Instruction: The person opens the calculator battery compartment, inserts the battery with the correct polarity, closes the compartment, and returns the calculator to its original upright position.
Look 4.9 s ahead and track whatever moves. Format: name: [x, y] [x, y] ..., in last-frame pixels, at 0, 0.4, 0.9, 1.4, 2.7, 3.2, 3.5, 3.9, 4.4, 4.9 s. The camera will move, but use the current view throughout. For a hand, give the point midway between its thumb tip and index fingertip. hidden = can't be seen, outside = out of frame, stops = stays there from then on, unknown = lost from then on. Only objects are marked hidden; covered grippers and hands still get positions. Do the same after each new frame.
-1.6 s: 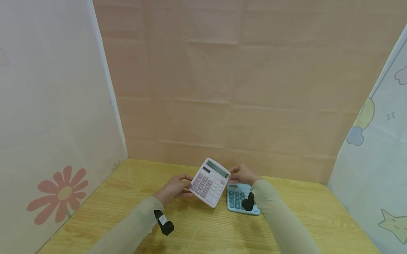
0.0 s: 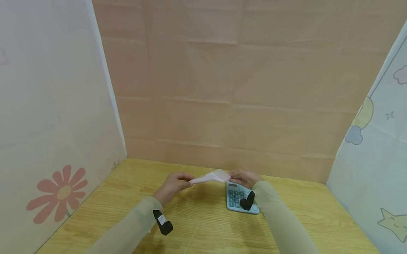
pink calculator: [211, 177] [210, 179] [210, 181] [211, 183] [211, 184] [214, 194] [216, 205] [219, 215] [219, 225] [219, 227]
pink battery cover: hidden hidden [218, 179] [220, 179] [220, 181] [223, 191] [225, 201] [227, 211] [228, 220] [227, 222]
left hand: [196, 184] [195, 185] [193, 181] [194, 181] [195, 183] [198, 195] [200, 205] [202, 215] [201, 224] [201, 225]
right hand: [232, 176] [232, 176] [232, 177] [233, 177] [233, 176] [235, 186] [238, 196] [241, 208] [241, 217] [240, 218]

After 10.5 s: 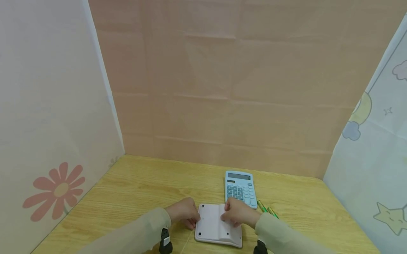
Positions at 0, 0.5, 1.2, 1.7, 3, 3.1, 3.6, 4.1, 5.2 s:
pink battery cover: [226, 221] [227, 221] [227, 222] [227, 223] [227, 219] [227, 219] [228, 218] [228, 217] [251, 204]
right hand: [228, 218] [227, 219] [226, 221] [227, 220] [229, 222] [229, 223] [231, 224] [230, 224] [254, 210]

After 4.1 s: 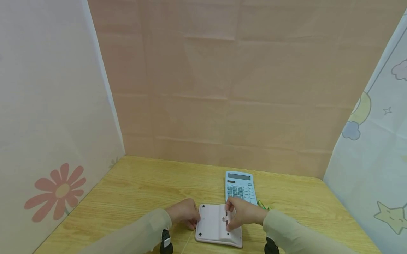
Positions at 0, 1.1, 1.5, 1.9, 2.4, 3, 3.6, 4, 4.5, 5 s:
pink battery cover: [228, 217] [251, 204] [256, 215] [256, 221] [255, 222] [255, 222] [256, 226] stops
right hand: [230, 224] [254, 210] [260, 221] [261, 227] [260, 228] [259, 228] [262, 205] [274, 198] [275, 208] [276, 214]

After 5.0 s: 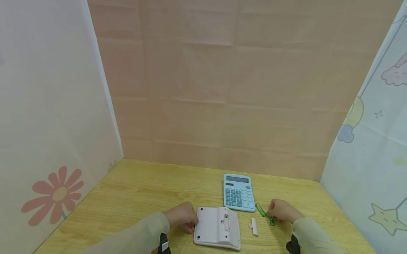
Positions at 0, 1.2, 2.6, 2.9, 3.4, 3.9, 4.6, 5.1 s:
green battery: [272, 220] [274, 208] [230, 219] [229, 221] stops
right hand: [274, 217] [275, 203] [232, 213] [231, 215] stops

